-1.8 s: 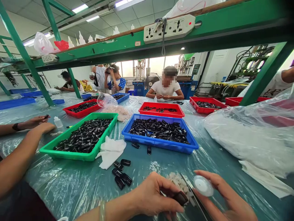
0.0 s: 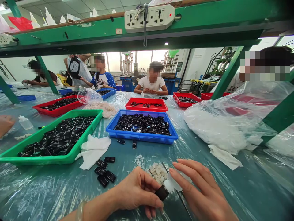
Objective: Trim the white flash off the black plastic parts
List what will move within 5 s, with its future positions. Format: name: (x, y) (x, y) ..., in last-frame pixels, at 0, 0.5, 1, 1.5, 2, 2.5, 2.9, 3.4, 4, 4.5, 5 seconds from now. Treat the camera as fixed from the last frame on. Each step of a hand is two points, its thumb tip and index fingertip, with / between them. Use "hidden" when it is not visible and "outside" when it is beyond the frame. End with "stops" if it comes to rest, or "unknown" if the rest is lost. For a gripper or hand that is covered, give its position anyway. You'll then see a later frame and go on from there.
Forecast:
right hand: (185, 179)/(171, 175) (187, 182)/(172, 177) (187, 188)/(170, 175) (186, 178)/(172, 175) (185, 178)/(171, 176) (186, 187)/(170, 177) (186, 183)/(173, 177) (187, 178)/(171, 175) (185, 182)/(171, 176) (185, 180)/(171, 176) (186, 184)/(171, 175)

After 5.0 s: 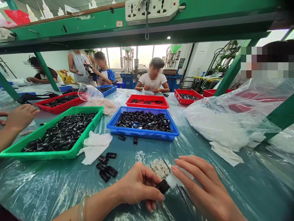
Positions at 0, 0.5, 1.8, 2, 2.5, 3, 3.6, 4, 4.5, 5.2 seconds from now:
small translucent squeeze bottle: (176, 179) (177, 180) (178, 180) (178, 180) (179, 181) (185, 159) stops
black plastic shell: (163, 187) (164, 191) (165, 189) (164, 189) (163, 188) (150, 159) (147, 156) (148, 158) (150, 159) (161, 179)
left hand: (168, 199)/(166, 199) (169, 203)/(168, 201) (167, 203)/(168, 201) (167, 201)/(167, 200) (168, 201)/(168, 200) (160, 166)/(158, 165) (156, 160)/(152, 160) (158, 163)/(155, 162) (159, 166)/(156, 164) (167, 189)/(168, 184)
right hand: (187, 179)/(172, 170) (188, 173)/(173, 170) (188, 174)/(174, 171) (188, 175)/(174, 171) (188, 177)/(173, 171) (180, 159)/(181, 155) (181, 156)/(188, 145) (174, 176)/(174, 182) (177, 176)/(173, 186) (173, 177)/(172, 180)

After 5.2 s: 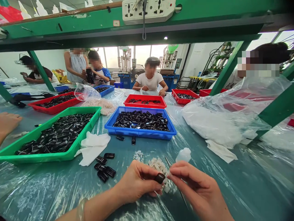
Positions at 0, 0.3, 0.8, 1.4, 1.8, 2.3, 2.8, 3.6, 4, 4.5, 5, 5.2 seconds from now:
black plastic shell: (159, 178) (161, 184) (159, 184) (162, 190) (163, 193) (164, 189) (151, 164) (130, 139) (162, 180) (162, 183) stops
small white plastic insert: (168, 174) (167, 179) (164, 182) (167, 176) (168, 174) (169, 173) (171, 171) (165, 176) (170, 174) (166, 178) (164, 178) (163, 176)
left hand: (165, 187)/(166, 183) (164, 192)/(169, 186) (165, 192)/(171, 193) (167, 200)/(172, 192) (169, 207)/(174, 197) (168, 203)/(172, 199) (159, 174)/(158, 171) (136, 145)/(136, 147) (167, 191)/(166, 186) (166, 192)/(167, 190) (165, 194)/(166, 192) (163, 192)/(164, 190)
right hand: (171, 175)/(170, 179) (173, 186)/(168, 186) (170, 187)/(163, 184) (170, 179)/(168, 187) (171, 176)/(170, 186) (173, 184)/(173, 190) (173, 175)/(172, 176) (167, 182)/(166, 177) (173, 178)/(172, 179) (170, 184)/(163, 181) (167, 186)/(161, 187) (165, 186)/(159, 182)

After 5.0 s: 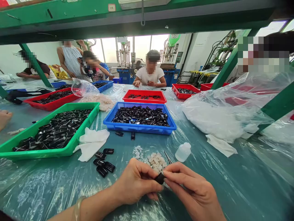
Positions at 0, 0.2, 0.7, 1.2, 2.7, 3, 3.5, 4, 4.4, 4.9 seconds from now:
black plastic shell: (159, 179) (159, 177) (144, 148) (139, 146) (157, 172) stops
small white plastic insert: (163, 173) (162, 171) (146, 143) (140, 139) hidden hidden hidden hidden hidden hidden
left hand: (164, 188)/(165, 186) (163, 186)/(163, 184) (149, 154)/(149, 150) (140, 140)/(143, 145) (161, 180)/(163, 179) (161, 180)/(162, 179) (159, 179)/(163, 180) (157, 177)/(159, 187) (158, 178)/(157, 187) (158, 178)/(155, 188)
right hand: (167, 181)/(160, 182) (164, 180)/(158, 177) (163, 173)/(155, 163) (144, 155)/(142, 158) (163, 165)/(162, 169) (164, 169)/(162, 173) (163, 172)/(159, 168) (162, 172)/(160, 171) (162, 171)/(159, 171) (162, 171)/(159, 175)

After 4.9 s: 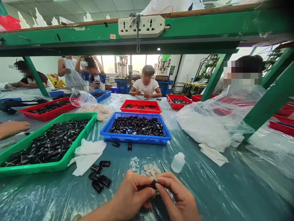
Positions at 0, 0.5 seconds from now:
left hand: (155, 190)/(152, 201) (160, 191)/(158, 202)

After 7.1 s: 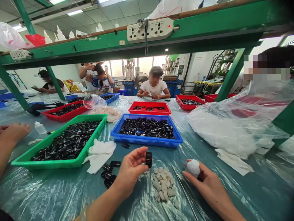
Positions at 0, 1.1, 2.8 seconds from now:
black plastic shell: (148, 160) (161, 185) (174, 215)
left hand: (149, 165)/(148, 149) (168, 193)/(167, 185) outside/(182, 214)
right hand: (185, 170)/(185, 162) (194, 197)/(193, 206) unknown

